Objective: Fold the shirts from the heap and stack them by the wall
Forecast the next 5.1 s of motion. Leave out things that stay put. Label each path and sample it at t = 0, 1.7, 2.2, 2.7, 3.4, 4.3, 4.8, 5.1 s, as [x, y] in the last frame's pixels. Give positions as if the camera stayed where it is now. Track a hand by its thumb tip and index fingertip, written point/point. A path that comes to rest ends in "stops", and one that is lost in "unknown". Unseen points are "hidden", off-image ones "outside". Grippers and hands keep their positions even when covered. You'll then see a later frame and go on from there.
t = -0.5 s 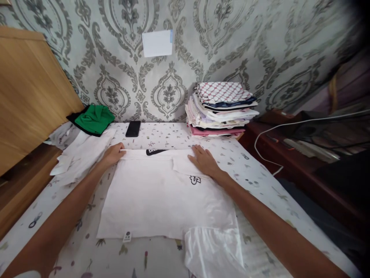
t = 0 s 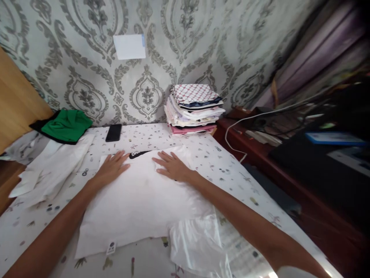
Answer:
white T-shirt with black print: [147, 201] [145, 177] [144, 178] [142, 178] [143, 176] [149, 173] [147, 176] [145, 177]
left hand: [129, 165]/[129, 154] [101, 180]/[102, 183] [103, 188]/[100, 179] [98, 184]/[98, 177] [172, 159]/[171, 161] [165, 196]/[167, 176] [106, 184]/[106, 183] [99, 177]/[98, 180]
right hand: [157, 170]/[153, 158] [189, 161]/[193, 168] [204, 189]/[202, 177] [208, 187]/[205, 180] [214, 181]/[208, 177] [166, 169]/[164, 160] [163, 172]/[161, 162] [148, 194]/[143, 178]

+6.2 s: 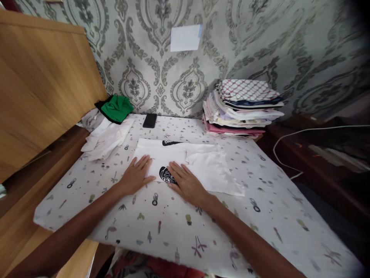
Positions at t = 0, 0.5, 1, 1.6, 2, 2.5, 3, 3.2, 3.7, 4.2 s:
white T-shirt with black print: [180, 163] [180, 163] [179, 161] [179, 160] [190, 161] [192, 164] [188, 165] [187, 165] [192, 162] [202, 166]
left hand: [154, 176]/[153, 159] [139, 140]/[139, 134] [141, 140]/[142, 135] [146, 137]/[145, 133] [176, 137]/[172, 137] [175, 145]/[178, 145] [177, 172]/[176, 157] [180, 179]/[181, 165] [160, 150]/[158, 146] [189, 147]/[186, 141]
right hand: [168, 183]/[165, 167] [147, 161]/[152, 149] [142, 154]/[151, 145] [138, 167]/[136, 163] [166, 173]/[166, 169] [175, 176]/[171, 167] [178, 145]/[178, 146] [177, 142]/[176, 141] [174, 142]/[174, 138] [206, 143]/[193, 138]

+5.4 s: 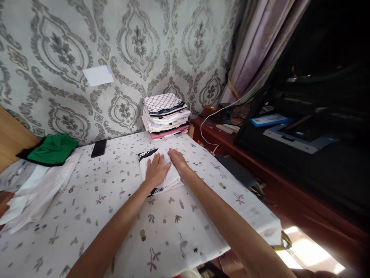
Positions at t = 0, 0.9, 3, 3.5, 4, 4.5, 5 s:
white T-shirt with black print: [162, 170] [158, 170] [158, 100] stops
green polo shirt: [53, 148] [53, 148] [53, 148] [53, 148] [53, 148] [58, 147] [79, 165]
left hand: [169, 163]/[163, 155] [165, 178]/[163, 165] [138, 157]/[139, 155] [133, 171]/[138, 166] [67, 159]/[70, 154] [37, 150]/[36, 150] [87, 174]/[95, 167]
right hand: [169, 146]/[164, 146] [165, 156]/[162, 154] [155, 94]/[159, 86] unknown

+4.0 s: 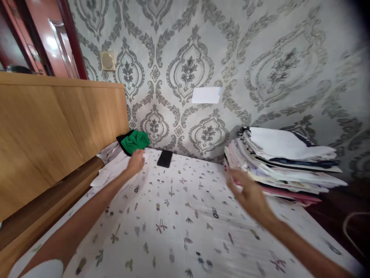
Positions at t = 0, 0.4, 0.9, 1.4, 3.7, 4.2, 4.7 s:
green polo shirt: [135, 141] [138, 142] [173, 189] [185, 232] [188, 197] [187, 234] [189, 250]
left hand: [143, 158]/[146, 154] [127, 139]/[126, 138] [195, 221]/[198, 211] [185, 233]/[190, 228] [126, 182]/[126, 179] [117, 229]/[122, 228] outside/[166, 273]
right hand: [228, 178]/[223, 172] [198, 221]/[192, 219] [226, 219]/[207, 213] [217, 224]/[212, 221] [333, 273]/[299, 249] outside outside

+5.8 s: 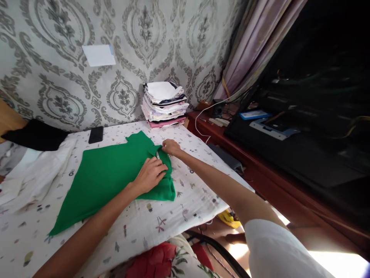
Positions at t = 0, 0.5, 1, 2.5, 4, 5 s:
green polo shirt: [116, 176] [121, 174] [125, 176] [118, 170] [126, 172] [124, 174]
left hand: [166, 172]/[166, 172] [167, 172]/[170, 168] [104, 153]/[105, 149] [75, 196]/[76, 198] [94, 152]/[98, 150] [80, 162]/[81, 164]
right hand: [161, 149]/[162, 148] [165, 145]/[164, 145] [144, 142]/[144, 138] [151, 171]/[148, 158] [139, 136]/[140, 135] [151, 155]/[144, 157]

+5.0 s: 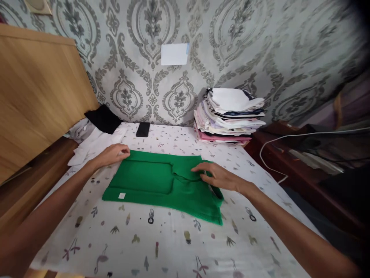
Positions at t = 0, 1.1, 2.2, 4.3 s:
left hand: [129, 153]/[128, 154] [116, 193]/[115, 190] [122, 180]/[121, 177] unknown
right hand: [201, 173]/[191, 171] [175, 191]/[169, 182] [161, 179]/[157, 177] [120, 190]/[116, 191]

